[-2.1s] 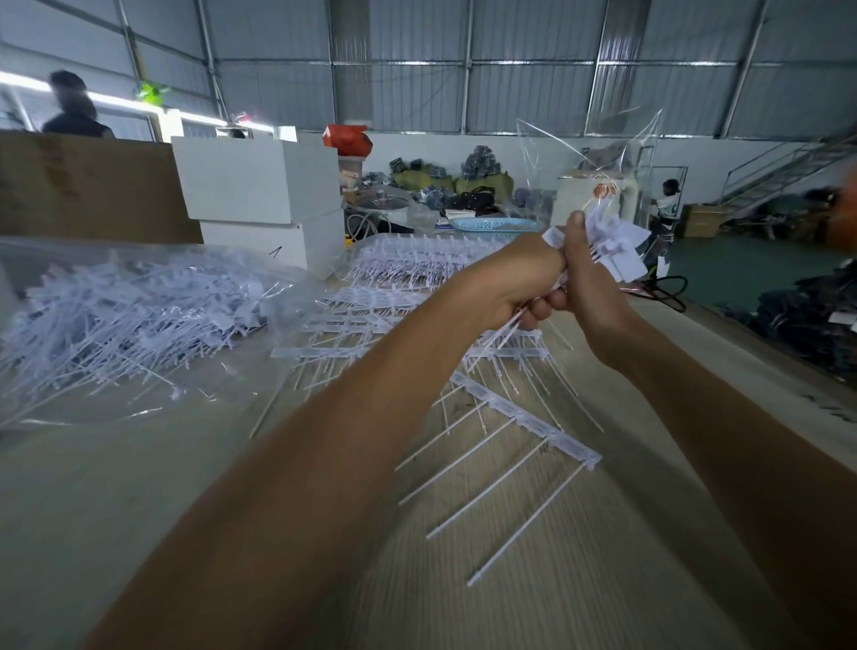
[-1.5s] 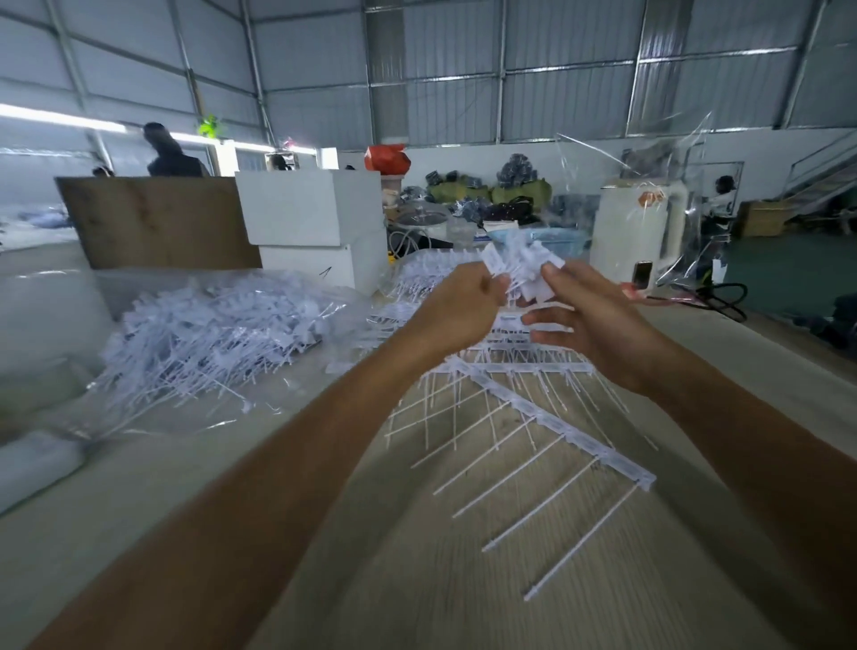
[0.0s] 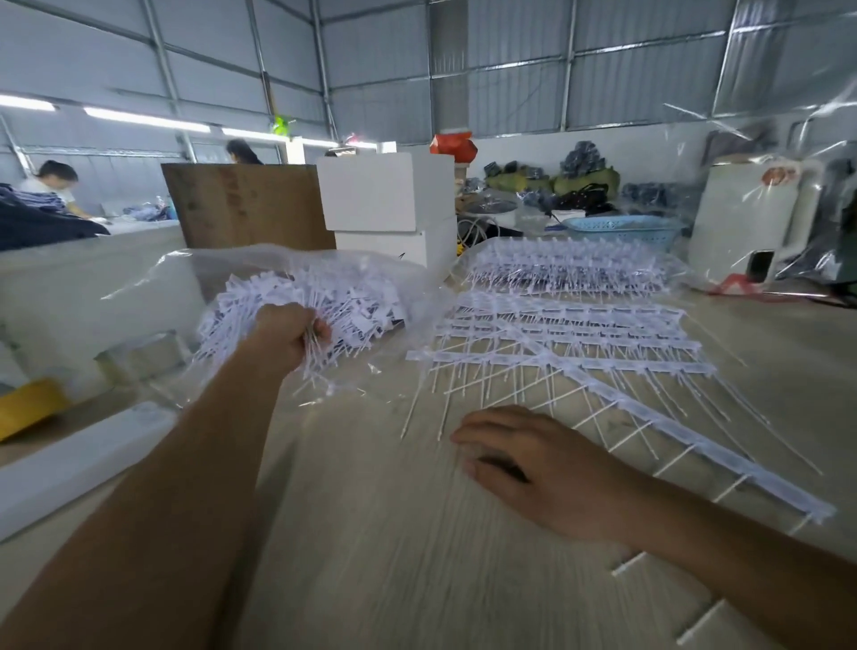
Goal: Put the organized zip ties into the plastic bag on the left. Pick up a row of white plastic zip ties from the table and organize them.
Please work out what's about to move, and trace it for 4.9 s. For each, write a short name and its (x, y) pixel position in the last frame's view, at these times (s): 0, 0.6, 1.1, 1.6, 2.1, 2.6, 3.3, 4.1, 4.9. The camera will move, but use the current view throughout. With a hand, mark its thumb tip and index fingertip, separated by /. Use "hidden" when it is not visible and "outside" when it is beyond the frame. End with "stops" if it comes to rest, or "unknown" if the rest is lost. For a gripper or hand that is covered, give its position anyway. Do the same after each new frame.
bundle of white zip ties: (308, 311) (289, 279) (294, 263) hidden hidden hidden hidden hidden hidden
row of white zip ties: (629, 413) (629, 413) (629, 413) (629, 413) (629, 413) (634, 420) (642, 397) (642, 291) (626, 294)
left hand: (312, 320)/(313, 318) (294, 288)/(301, 289) (281, 261)/(274, 258) (313, 272)/(303, 263) (522, 292)/(536, 287) (565, 381)/(571, 352) (543, 377)/(540, 342) (505, 275)/(521, 265) (501, 273)/(464, 239)
right hand: (465, 456)/(446, 431) (471, 459)/(451, 442) (475, 458)/(449, 431) (474, 458)/(453, 439) (533, 383)/(540, 398) (675, 427)/(704, 443) (690, 390)/(719, 414) (822, 291)/(764, 286) (816, 311)/(776, 304)

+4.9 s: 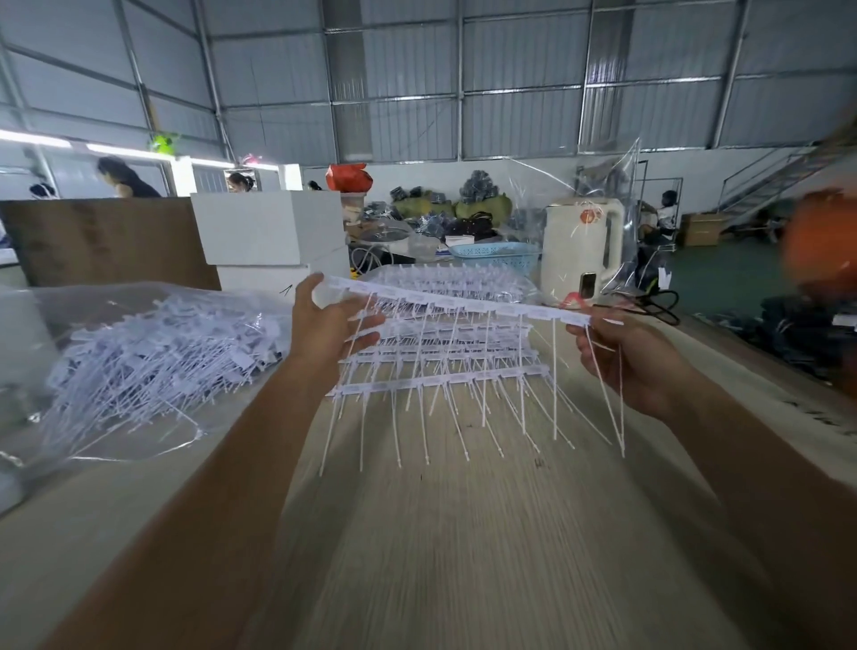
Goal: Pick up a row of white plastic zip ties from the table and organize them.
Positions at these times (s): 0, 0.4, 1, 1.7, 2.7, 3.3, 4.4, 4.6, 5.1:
row of white zip ties: (475, 314) (484, 328) (535, 336) (495, 435) (490, 444) (501, 433) (511, 436) stops
left hand: (363, 304)/(331, 274) (377, 329)/(370, 319) (425, 282)/(408, 230) (391, 328)/(386, 350) (400, 331)/(392, 331) (436, 342)/(424, 350) (407, 379)/(405, 384) (415, 365)/(408, 373) (415, 332)/(408, 320)
right hand: (587, 321)/(567, 317) (592, 315)/(573, 321) (471, 265)/(469, 266) (411, 369)/(417, 378) (408, 371)/(417, 376) (433, 379)/(421, 370) (431, 401)/(423, 388) (432, 396)/(422, 381) (439, 393)/(428, 377)

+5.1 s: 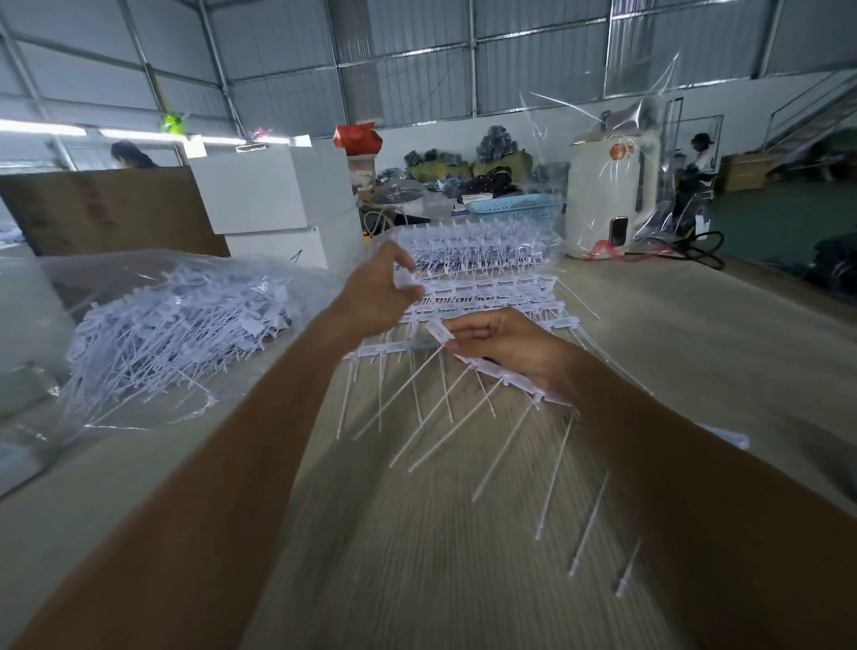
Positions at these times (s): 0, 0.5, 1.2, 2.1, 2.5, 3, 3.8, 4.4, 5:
row of white zip ties: (533, 398) (537, 395) (538, 387) (542, 390) (546, 388) (540, 384) (545, 385) (539, 383) (536, 393)
bundle of white zip ties: (404, 279) (411, 302) (419, 333) (419, 345) (418, 371) (410, 354) (408, 287) (427, 298) (442, 293)
left hand: (419, 285)/(411, 273) (474, 303)/(447, 348) (436, 304)/(431, 330) (465, 287)/(457, 324) (490, 296)/(479, 327) (456, 299)/(449, 331) (429, 258)/(424, 287) (451, 311)/(434, 273) (456, 315)/(447, 241)
right hand: (448, 351)/(436, 334) (455, 341)/(452, 324) (447, 334)/(456, 348) (462, 349)/(454, 330) (468, 338)/(471, 322) (467, 345)/(453, 337) (471, 347)/(460, 331) (469, 334)/(460, 316) (438, 304)/(428, 271)

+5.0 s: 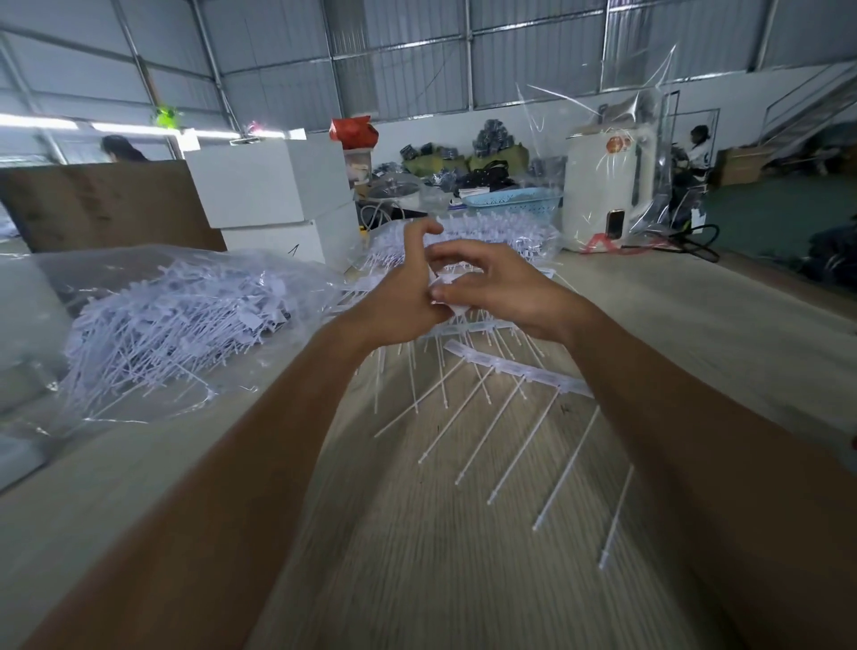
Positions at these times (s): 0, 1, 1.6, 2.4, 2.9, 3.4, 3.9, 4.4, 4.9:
row of white zip ties: (529, 382) (529, 382) (541, 379) (536, 356) (534, 354) (536, 355) (542, 363) (530, 363) (532, 361)
bundle of white zip ties: (439, 284) (459, 277) (450, 313) (438, 276) (443, 277) (462, 278) (471, 285) (450, 281) (439, 275)
left hand: (453, 306)/(444, 233) (454, 295)/(439, 305) (454, 318)/(449, 338) (462, 305)/(455, 306) (482, 313)/(466, 313) (469, 288)/(465, 318) (500, 292)/(478, 309) (463, 292)/(460, 314) (458, 311)/(453, 321)
right hand: (435, 295)/(425, 262) (453, 295)/(460, 288) (472, 369)/(483, 367) (466, 328)/(474, 343) (469, 317)/(474, 328) (481, 318)/(485, 330) (489, 330)/(480, 325) (477, 336)/(480, 349) (482, 345)/(473, 343)

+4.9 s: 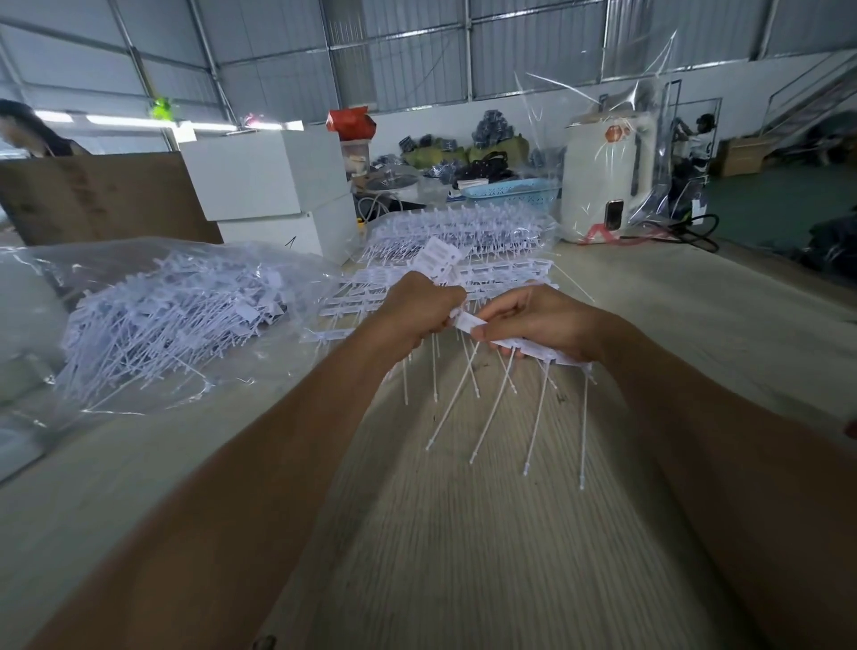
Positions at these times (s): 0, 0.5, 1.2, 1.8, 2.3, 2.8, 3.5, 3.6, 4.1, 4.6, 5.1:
row of white zip ties: (526, 351) (525, 349) (522, 344) (508, 343) (510, 342) (512, 342) (515, 337) (517, 337) (517, 338) (521, 331) (499, 325)
bundle of white zip ties: (434, 265) (431, 264) (446, 268) (448, 257) (460, 265) (455, 272) (422, 254) (421, 246) (448, 238) (471, 261) (472, 243)
left hand: (453, 301)/(448, 311) (476, 298)/(458, 307) (472, 273)/(456, 296) (460, 279)/(459, 285) (467, 289)/(461, 298) (480, 315)/(454, 319) (447, 280)/(442, 301) (446, 259)/(441, 291) (458, 247)/(463, 280) (493, 280)/(479, 299) (475, 267)/(472, 291)
right hand: (477, 335)/(468, 334) (480, 323)/(474, 324) (482, 318)/(473, 313) (472, 323)/(480, 337) (481, 322)/(472, 322) (479, 326)/(472, 320) (489, 316)/(482, 314) (488, 315)/(481, 314) (490, 311)/(480, 311) (500, 305)/(492, 294) (497, 305)/(484, 305)

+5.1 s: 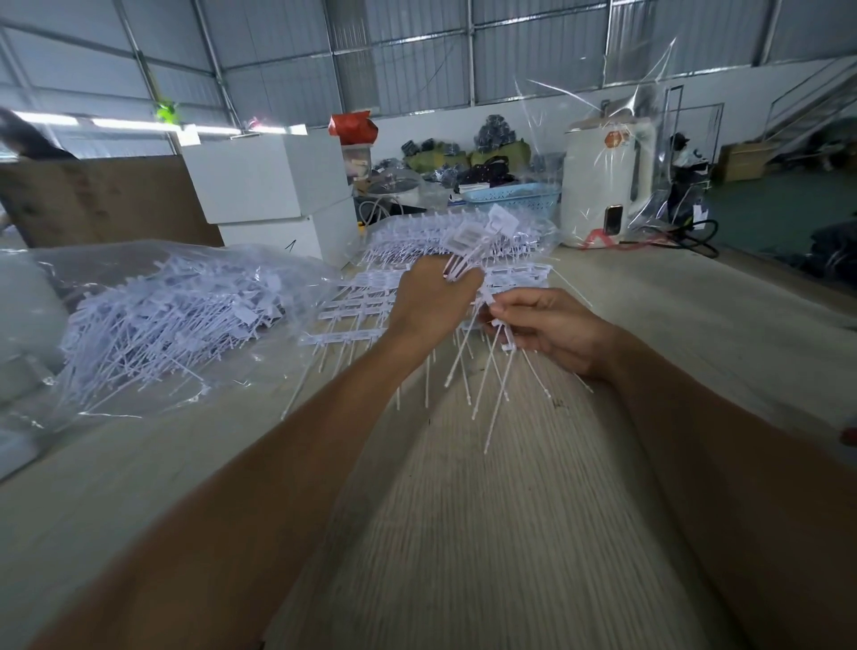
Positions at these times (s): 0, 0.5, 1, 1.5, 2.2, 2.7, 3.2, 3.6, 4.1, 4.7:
row of white zip ties: (497, 331) (509, 334) (509, 337) (502, 339) (516, 326) (515, 324) (514, 325) (513, 320) (512, 322) (499, 312)
bundle of white zip ties: (470, 249) (480, 267) (481, 266) (460, 263) (448, 262) (449, 245) (436, 234) (448, 248) (480, 270) (459, 266)
left hand: (473, 273)/(470, 297) (498, 292)/(494, 305) (471, 296)/(465, 313) (484, 306)/(468, 328) (461, 301)/(447, 324) (465, 269)/(454, 282) (459, 229)/(465, 278) (468, 247)/(475, 292) (499, 285)/(493, 315) (481, 281)/(475, 298)
right hand: (494, 311)/(482, 311) (496, 310)/(483, 312) (494, 326)/(483, 324) (486, 334)/(478, 330) (499, 316)/(496, 315) (498, 315)/(494, 313) (498, 315)/(495, 313) (500, 306)/(492, 306) stops

